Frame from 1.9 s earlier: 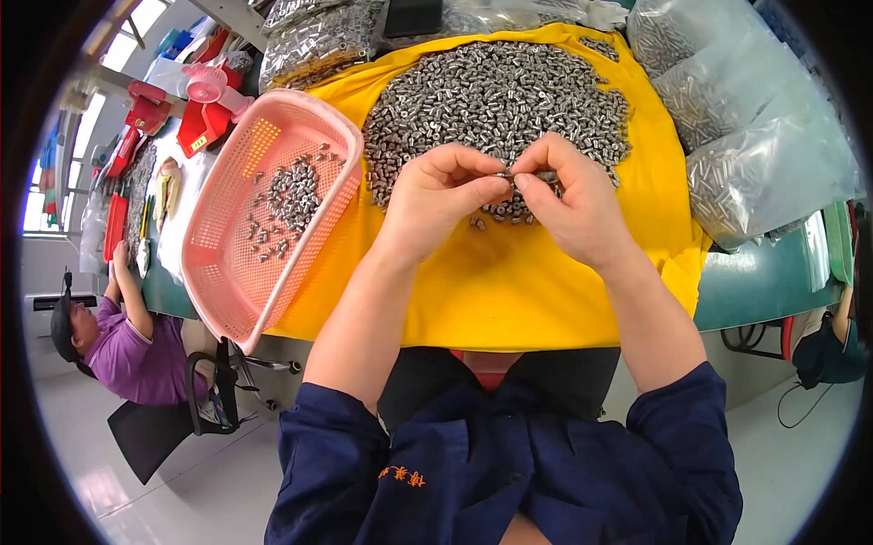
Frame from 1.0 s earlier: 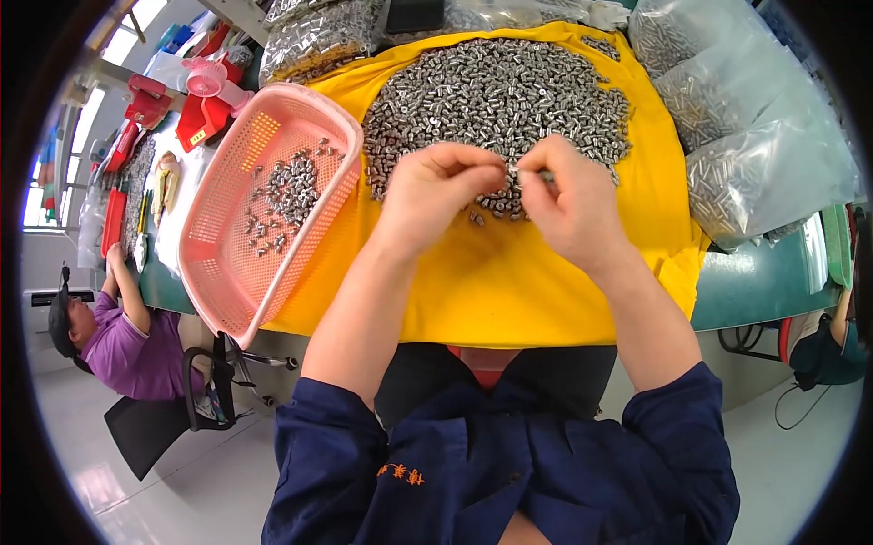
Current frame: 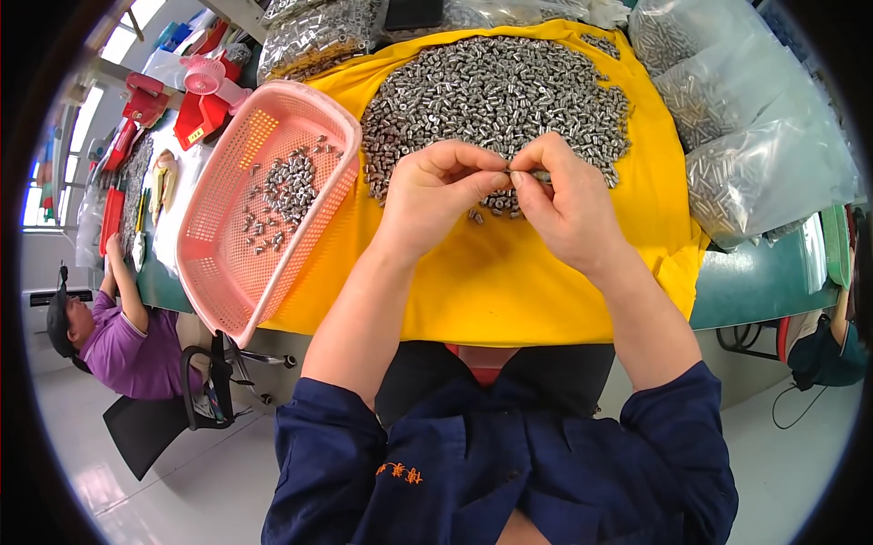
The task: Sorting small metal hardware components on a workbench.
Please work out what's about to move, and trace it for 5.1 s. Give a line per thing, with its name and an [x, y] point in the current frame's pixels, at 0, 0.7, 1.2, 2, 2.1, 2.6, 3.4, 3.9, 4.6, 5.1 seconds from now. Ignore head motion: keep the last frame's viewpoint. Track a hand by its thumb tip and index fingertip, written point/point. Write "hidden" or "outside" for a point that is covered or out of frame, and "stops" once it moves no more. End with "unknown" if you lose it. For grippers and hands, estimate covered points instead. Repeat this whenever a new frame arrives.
thin metal gauge pin: [518, 172] [524, 171] [522, 174] [518, 176] [515, 176] [522, 166] [564, 135] [534, 172] [515, 182] [558, 127]
small steel cylindrical part: [506, 170] [509, 167] [504, 171] [506, 173] [502, 173] [504, 162] [477, 139] hidden hidden hidden
left hand: [494, 179]/[498, 163] [499, 171]/[504, 157] [485, 174]/[491, 158] [494, 178]/[498, 166] [494, 178]/[498, 166] [496, 174]/[502, 150] [468, 143]/[468, 130] outside outside [470, 213]/[470, 200]
right hand: [522, 178]/[525, 168] [525, 174]/[532, 169] [525, 177]/[530, 167] [523, 183]/[526, 175] [522, 183]/[526, 173] [520, 172]/[524, 162] [563, 137]/[566, 139] [543, 182]/[549, 176] [524, 192]/[536, 185] [563, 130]/[566, 129]

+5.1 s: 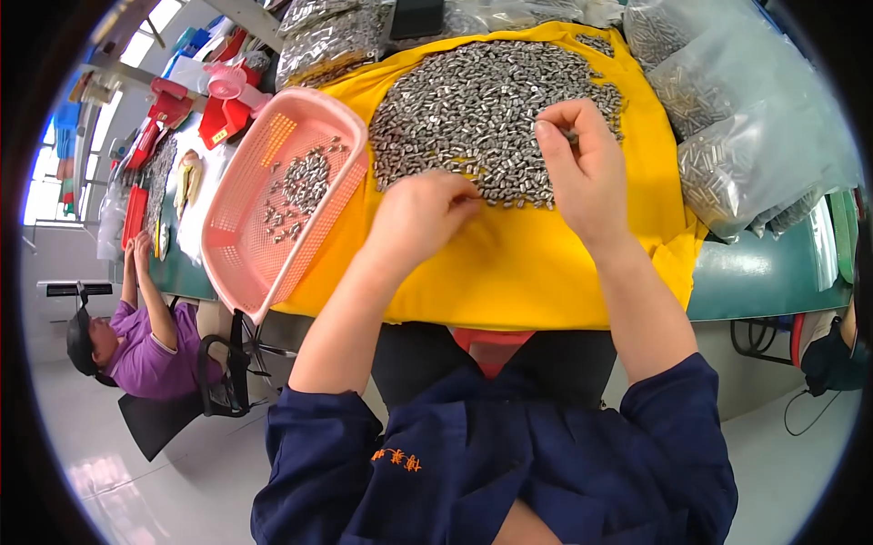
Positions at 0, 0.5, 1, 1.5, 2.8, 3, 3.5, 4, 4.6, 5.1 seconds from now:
thin metal gauge pin: [539, 123] [510, 153] [508, 163] [508, 170] [507, 165] [503, 167] [502, 159] [501, 161] [494, 181] [507, 170]
left hand: [468, 206]/[468, 195] [484, 176]/[486, 169] [487, 170]/[494, 154] [494, 175]/[498, 162] [483, 165]/[487, 157] [475, 167]/[479, 157] [292, 171]/[286, 159] [473, 207]/[467, 196] [474, 189]/[476, 173] [494, 186]/[499, 178]
right hand: [543, 126]/[546, 125] [514, 156]/[516, 153] [512, 167]/[515, 163] [511, 173]/[518, 169] [514, 171]/[515, 166] [508, 171]/[510, 168] [509, 166]/[511, 162] [509, 166]/[512, 158] [499, 179]/[501, 177] [507, 185]/[505, 180]

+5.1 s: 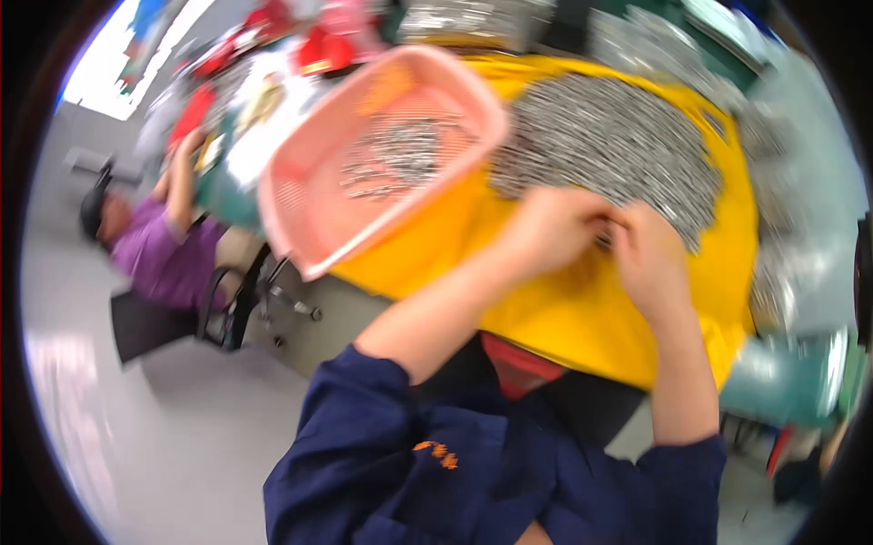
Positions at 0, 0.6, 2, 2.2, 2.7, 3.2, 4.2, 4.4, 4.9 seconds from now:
thin metal gauge pin: [629, 216] [640, 208] [641, 212] [638, 211] [645, 215] [653, 220] [619, 216] stops
small steel cylindrical part: [611, 208] [623, 198] [630, 209] [628, 208] [632, 206] [644, 216] [611, 212] [610, 215] [604, 210]
left hand: [604, 224]/[609, 218] [613, 207]/[620, 199] [620, 210]/[625, 204] [620, 208]/[624, 200] [620, 205]/[626, 200] [636, 217]/[642, 215] [601, 213]/[606, 203] stops
right hand: [619, 228]/[617, 222] [645, 215]/[645, 213] stops

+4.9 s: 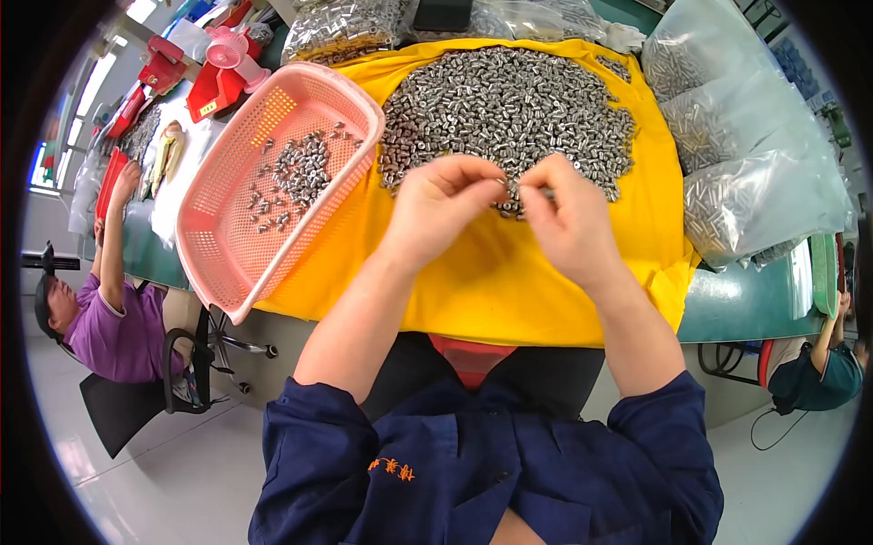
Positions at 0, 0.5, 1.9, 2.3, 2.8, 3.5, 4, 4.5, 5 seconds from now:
thin metal gauge pin: [522, 184] [522, 188] [635, 222] [651, 208] [539, 166] [525, 168] [518, 181] [536, 162] [518, 170]
left hand: [494, 187]/[498, 175] [493, 188]/[502, 174] [623, 80]/[624, 77] [556, 79]/[555, 68] [444, 207]/[444, 196] [492, 168]/[503, 157] [495, 184]/[501, 173] [479, 170]/[481, 160] [484, 166]/[494, 155]
right hand: [527, 189]/[532, 186] [528, 193]/[530, 185] [637, 229]/[644, 224] [653, 215]/[654, 208] [547, 173]/[544, 164] [528, 173]/[528, 170] [524, 185]/[528, 182] [540, 170]/[545, 165] [527, 180]/[527, 173]

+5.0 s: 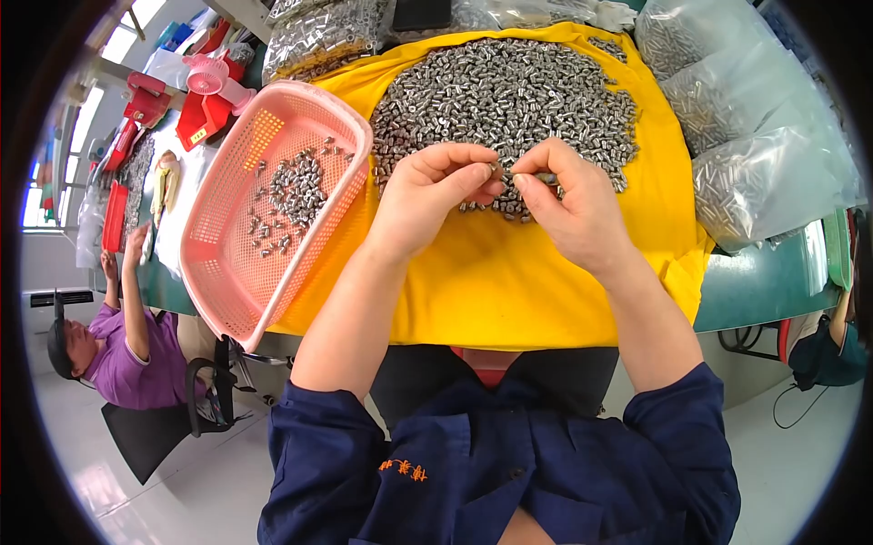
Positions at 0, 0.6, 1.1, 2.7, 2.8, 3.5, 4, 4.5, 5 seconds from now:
thin metal gauge pin: [516, 172] [517, 176] [570, 136] [566, 145] [565, 143] [638, 123] [612, 146] [590, 122] [550, 145]
small steel cylindrical part: [494, 166] [507, 175] [448, 142] [552, 142] [553, 142] hidden hidden hidden hidden
left hand: [480, 170]/[490, 156] [494, 179]/[503, 166] [440, 144]/[445, 134] [540, 145]/[546, 132] [541, 146]/[548, 134] outside [495, 1]/outside [524, 223]/[536, 189] [505, 181]/[511, 169]
right hand: [526, 181]/[526, 173] [522, 185]/[527, 180] [568, 145]/[570, 146] [566, 153]/[573, 145] [567, 152]/[573, 142] [646, 126]/[644, 123] [615, 156]/[617, 151] [594, 129]/[593, 127] [557, 147]/[558, 141]

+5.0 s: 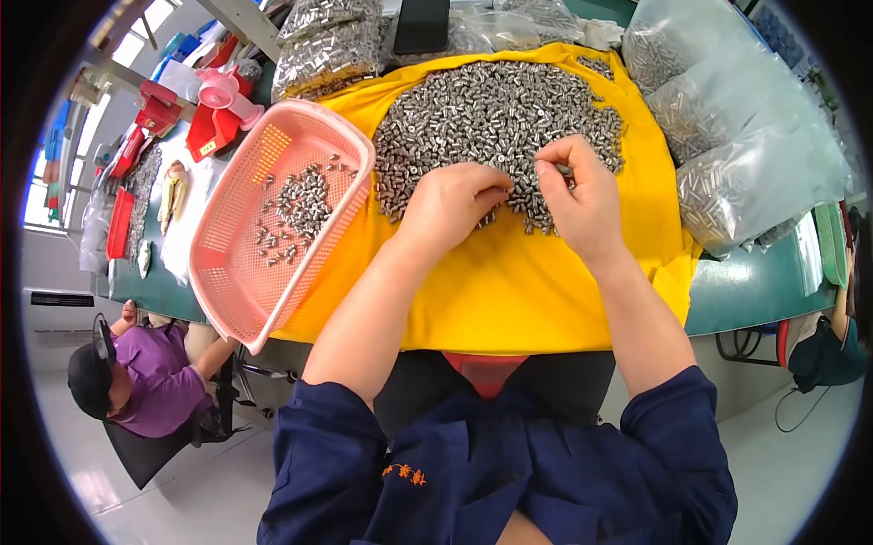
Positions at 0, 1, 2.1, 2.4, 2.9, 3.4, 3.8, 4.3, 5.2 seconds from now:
thin metal gauge pin: [537, 161] [523, 177] [521, 186] [526, 175] [523, 182] [520, 187] [512, 191] [528, 164] [535, 173]
left hand: [498, 196]/[503, 185] [487, 178]/[494, 164] [504, 192]/[509, 182] [493, 181]/[497, 171] [492, 182]/[500, 171] [501, 189]/[503, 178] [484, 198]/[486, 187] [420, 231]/[419, 216] [520, 172]/[527, 161]
right hand: [544, 163]/[544, 157] [530, 181]/[530, 174] [528, 191]/[529, 185] [537, 180]/[537, 172] [529, 183]/[529, 179] [524, 195]/[527, 187] [519, 195]/[520, 189] [535, 168]/[532, 166] [539, 177]/[538, 171]

